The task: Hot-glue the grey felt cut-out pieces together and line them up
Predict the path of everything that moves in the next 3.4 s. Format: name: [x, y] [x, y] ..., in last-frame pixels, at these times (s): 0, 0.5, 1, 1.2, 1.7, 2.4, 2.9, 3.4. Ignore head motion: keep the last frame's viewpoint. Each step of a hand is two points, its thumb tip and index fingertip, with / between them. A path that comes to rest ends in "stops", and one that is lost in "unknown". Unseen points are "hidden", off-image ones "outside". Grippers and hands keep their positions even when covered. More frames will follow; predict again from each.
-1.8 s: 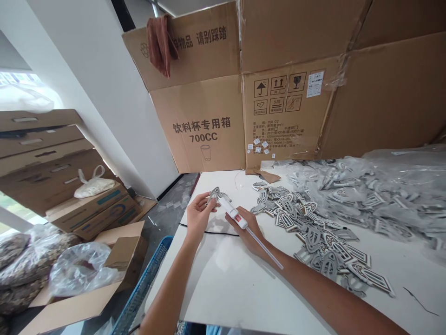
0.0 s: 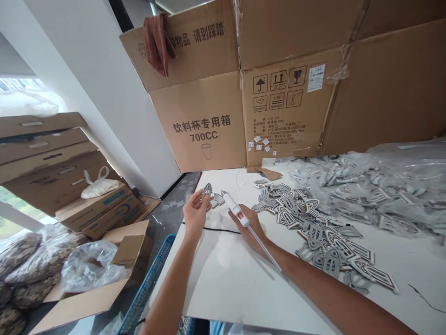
white hot glue gun: [236, 209] [234, 212] [232, 214] [231, 214] [232, 214] [233, 214] [231, 213] [242, 216]
left hand: [212, 195]/[207, 191] [215, 197]/[213, 194] [214, 197]/[211, 194] [215, 197]/[212, 194] [216, 198]/[213, 195] [215, 197]/[210, 194] [212, 198]/[211, 194] [242, 196]/[235, 193]
right hand: [230, 211]/[235, 219] [231, 214]/[232, 219] [231, 218]/[233, 223] [231, 218]/[233, 223] [234, 218]/[234, 224] [232, 216]/[233, 221] [232, 218]/[229, 218] [242, 217]/[241, 222]

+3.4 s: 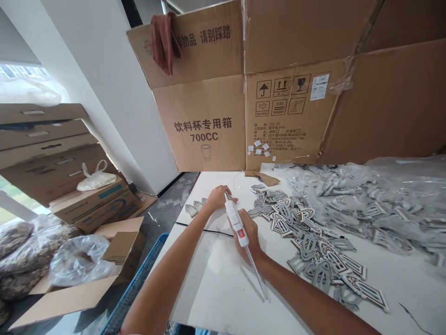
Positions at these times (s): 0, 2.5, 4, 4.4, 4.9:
white hot glue gun: [236, 221] [249, 212] [247, 207] stops
right hand: [235, 222]/[235, 227] [240, 209]/[237, 212] stops

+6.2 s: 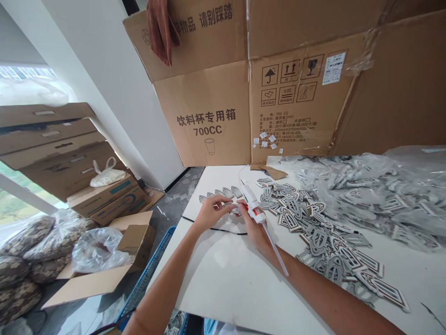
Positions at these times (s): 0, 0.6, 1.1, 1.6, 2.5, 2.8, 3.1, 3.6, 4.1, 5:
white hot glue gun: [252, 203] [241, 205] [236, 210] stops
grey felt cut-out piece: [232, 205] [220, 190] [219, 190] [219, 190] [216, 191] [217, 188] [217, 189] [216, 192] [218, 189] [219, 189]
left hand: [235, 205]/[232, 202] [220, 190]/[221, 190] [221, 189]/[219, 191] [221, 190]/[219, 192] [218, 192]/[217, 190] [217, 188]/[216, 187] [219, 191]/[218, 189] [221, 193]/[218, 189] stops
right hand: [241, 204]/[237, 204] [234, 208]/[238, 217] [235, 214]/[238, 220] [236, 213]/[239, 221] [236, 214]/[235, 217] [234, 213]/[234, 216] [235, 211]/[236, 216] [236, 210]/[237, 216] [234, 214]/[233, 216] [238, 217]/[239, 222]

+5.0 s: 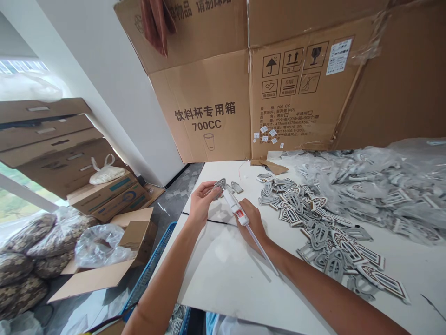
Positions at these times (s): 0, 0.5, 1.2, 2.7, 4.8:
white hot glue gun: [236, 207] [235, 207] [234, 207] [248, 218] hidden
left hand: [221, 188]/[217, 184] [221, 188]/[217, 184] [221, 187]/[216, 185] [229, 192]/[221, 185] [272, 218]/[273, 210]

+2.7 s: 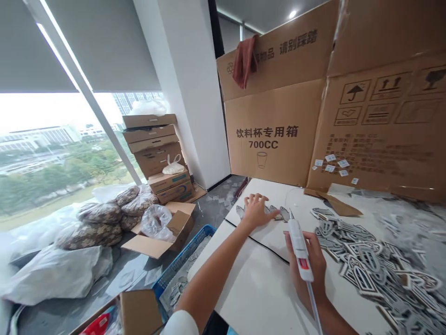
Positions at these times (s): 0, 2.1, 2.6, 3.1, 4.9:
white hot glue gun: [299, 247] hidden [300, 256] [307, 238] hidden
left hand: [277, 211]/[268, 201] [329, 260]/[332, 252] unknown

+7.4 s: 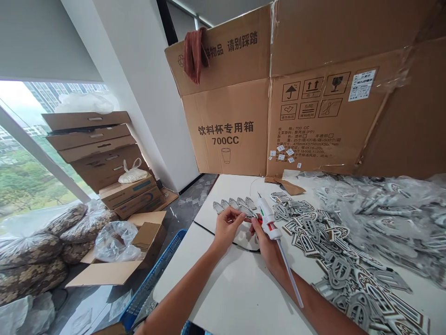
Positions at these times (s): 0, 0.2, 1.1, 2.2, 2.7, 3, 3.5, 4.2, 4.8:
white hot glue gun: [268, 217] [267, 217] [248, 226] stops
grey felt cut-out piece: [249, 215] [248, 214] [233, 200] [232, 200] [231, 200] [231, 201] [218, 194] [219, 197] [224, 203]
left hand: [247, 213]/[243, 218] [246, 214]/[239, 214] [230, 202]/[228, 204] [231, 203]/[226, 205] [229, 202]/[226, 203] [229, 203]/[226, 204] [218, 196]/[217, 195] [223, 199]/[223, 201] [231, 203]/[230, 205]
right hand: [254, 216]/[253, 228] [253, 216]/[253, 227] [247, 228]/[246, 232] [248, 234]/[248, 236] [246, 230]/[244, 230] [244, 227]/[240, 217] [244, 232]/[240, 220] [244, 233]/[241, 221] [244, 228]/[243, 228]

